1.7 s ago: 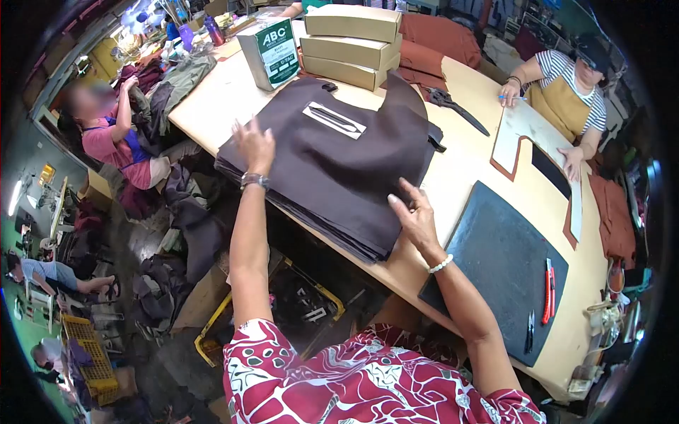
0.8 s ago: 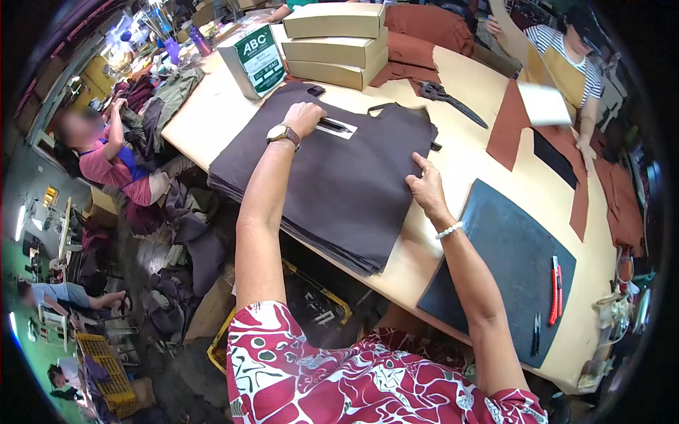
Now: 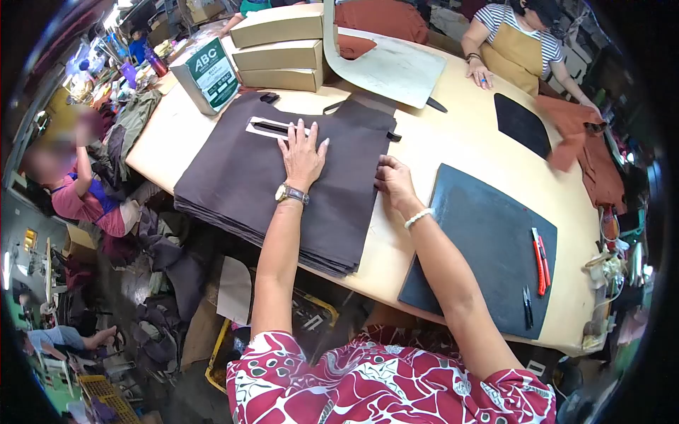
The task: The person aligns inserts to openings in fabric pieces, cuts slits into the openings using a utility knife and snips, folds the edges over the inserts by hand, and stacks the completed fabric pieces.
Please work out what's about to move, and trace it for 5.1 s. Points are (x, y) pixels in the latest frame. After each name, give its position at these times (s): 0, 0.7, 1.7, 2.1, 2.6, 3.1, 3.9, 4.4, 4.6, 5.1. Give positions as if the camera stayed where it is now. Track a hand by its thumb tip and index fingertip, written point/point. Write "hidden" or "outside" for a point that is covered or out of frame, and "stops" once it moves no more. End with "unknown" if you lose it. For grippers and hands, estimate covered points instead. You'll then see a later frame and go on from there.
dark brown fabric panel with white slot frame: hidden hidden (529, 393) (529, 393) (517, 393) (545, 396) (583, 285) (566, 224) (501, 229) (463, 242)
hammer with dark handle: hidden (406, 141) (345, 170) stops
left hand: (326, 142)/(315, 124) (339, 153)/(314, 124) (335, 142)/(340, 121) (462, 210)/(465, 174) (470, 247)/(471, 223) (467, 244)/(470, 222) (566, 266)/(589, 232) (492, 182)/(515, 175) (405, 175)/(426, 154) (479, 313)/(493, 263)
right hand: (379, 167)/(372, 159) (395, 152)/(415, 125) (531, 340)/(531, 335) (521, 400)/(522, 403) (518, 412)/(515, 421) (550, 381)/(546, 382) (640, 244)/(632, 220) (574, 282)/(573, 267) (493, 299)/(484, 286) (466, 344)/(461, 333)

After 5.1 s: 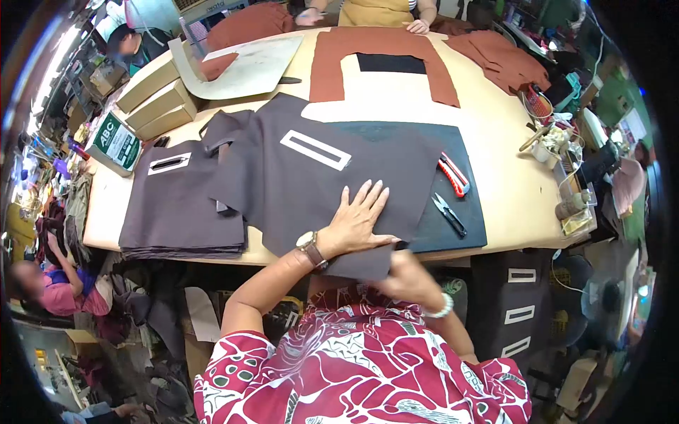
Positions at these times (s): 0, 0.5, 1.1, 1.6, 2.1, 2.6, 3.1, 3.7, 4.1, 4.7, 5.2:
dark brown fabric panel with white slot frame: (324, 180) (325, 185) (338, 203) (334, 203) (341, 198) stops
black thread snips: (450, 215) (461, 215) (432, 219) (445, 223) stops
red utility knife: (453, 175) (453, 175) (453, 175) (442, 160) (397, 165) (362, 176) (361, 175) (361, 170) (356, 158) (369, 174) (398, 205)
left hand: (394, 243)/(384, 188) (410, 221)/(408, 193) (416, 285)/(428, 259) (379, 217)/(358, 181) (369, 207)/(334, 165) stops
right hand: (363, 276)/(358, 267) (460, 218)/(465, 214) (437, 223)/(442, 222) (453, 170)/(465, 164) (404, 173)/(408, 167) (373, 191)/(367, 166) (371, 191)/(366, 165) (372, 184)/(363, 166) (358, 163)/(360, 160) (380, 180)/(370, 173) (418, 216)/(399, 195)

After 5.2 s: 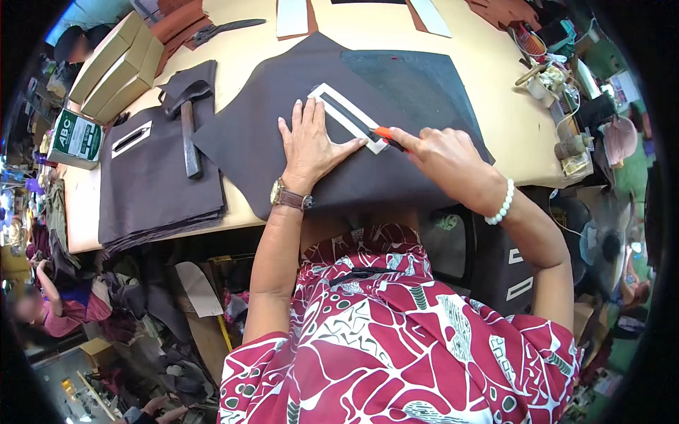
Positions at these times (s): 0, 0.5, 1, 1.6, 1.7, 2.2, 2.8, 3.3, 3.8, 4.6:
dark brown fabric panel with white slot frame: (331, 134) (329, 140) (326, 140) (324, 143) (325, 146) (337, 153) (343, 158) (338, 163) (354, 156) (354, 159)
black thread snips: (450, 157) (450, 157) (450, 157) (385, 126) (354, 127) (344, 134) (346, 128) (340, 132) (346, 143) (371, 155)
red utility knife: (395, 139) (436, 94) (431, 88) stops
right hand: (420, 150)/(396, 127) (449, 88)/(447, 96) (457, 133)/(466, 124) (386, 118)/(378, 109) (355, 118)/(344, 116) (349, 126)/(341, 129) (352, 114)/(349, 116) (349, 122)/(349, 124) (356, 136)/(354, 140) (372, 143)/(372, 134)

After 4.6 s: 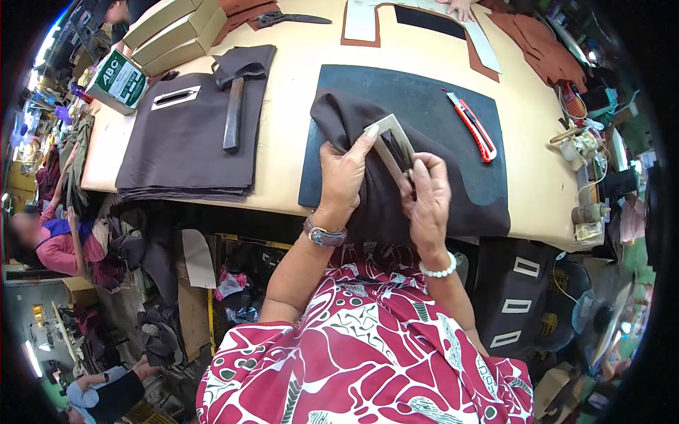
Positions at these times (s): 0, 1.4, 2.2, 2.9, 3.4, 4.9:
dark brown fabric panel with white slot frame: (390, 175) (364, 189) (218, 137) (353, 147) (359, 151) (369, 157)
black thread snips: (410, 175) (444, 172) (458, 165) (410, 179) (414, 173) (414, 184)
left hand: (374, 130)/(370, 119) (316, 128)/(254, 89) (211, 107)/(209, 114) (379, 131)/(380, 129) (394, 143)/(395, 141) (394, 157)/(398, 155)
right hand: (412, 165)/(413, 157) (432, 174)/(432, 167) (464, 155)/(447, 149) (417, 166)/(411, 167) (420, 160)/(419, 161) (424, 175)/(423, 179)

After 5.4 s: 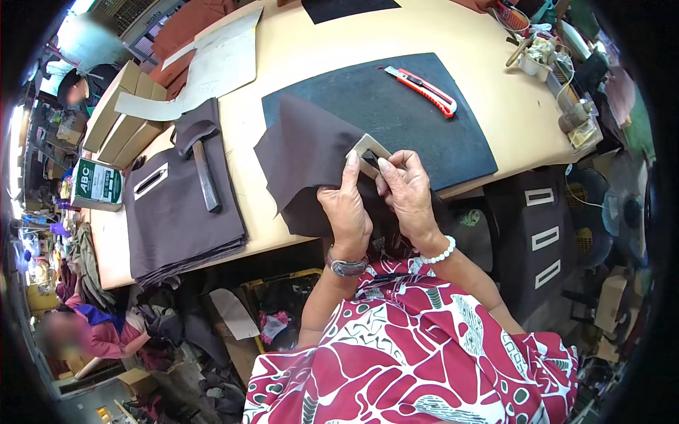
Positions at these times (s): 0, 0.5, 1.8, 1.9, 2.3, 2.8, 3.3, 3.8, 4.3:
dark brown fabric panel with white slot frame: (329, 170) (332, 168) (320, 173) (326, 179) (338, 206) (333, 201) (338, 197) (336, 194) (329, 186)
black thread snips: (378, 166) (445, 134) (455, 141) stops
left hand: (352, 156)/(346, 145) (346, 146)/(348, 141) (321, 145)/(322, 139) (312, 155)/(307, 148) (341, 177)/(335, 153) (371, 180)/(368, 172) (371, 182)/(372, 175) (328, 190)/(323, 185) (311, 200)/(299, 191)
right hand: (382, 162)/(388, 164) (443, 134)/(446, 124) (379, 193)/(375, 167) (397, 187)/(391, 155) (396, 169)/(376, 150) (395, 171)/(383, 155) (400, 168)/(396, 145) (386, 169)/(390, 132) (336, 183)/(334, 146)

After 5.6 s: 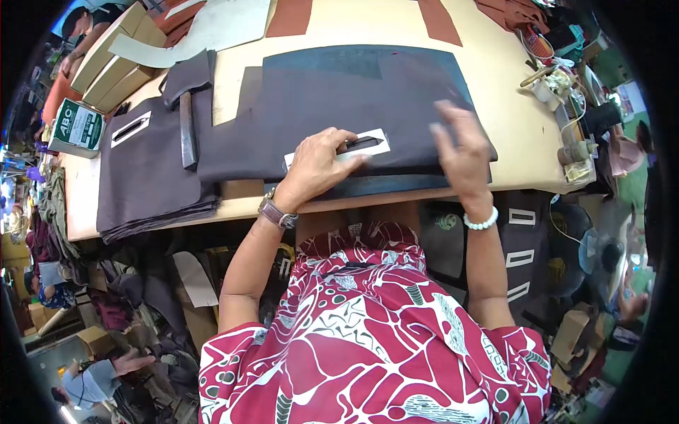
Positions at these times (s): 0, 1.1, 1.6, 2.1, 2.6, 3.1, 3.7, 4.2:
dark brown fabric panel with white slot frame: (345, 119) (338, 127) (326, 128) (342, 120) (256, 109) (155, 67) (123, 80) (144, 154)
left hand: (364, 161)/(352, 139) (316, 177)/(314, 172) (291, 185)/(286, 180) (268, 97)/(249, 87) (156, 83)/(155, 77) (58, 85)/(60, 89) (72, 164)/(69, 157) (100, 196)/(92, 191)
right hand: (439, 126)/(442, 105) (370, 150)/(375, 119) (345, 159)/(347, 126) (294, 140)/(301, 110) (310, 71)/(312, 63) outside (204, 55)/(203, 44) (207, 164)/(204, 151)

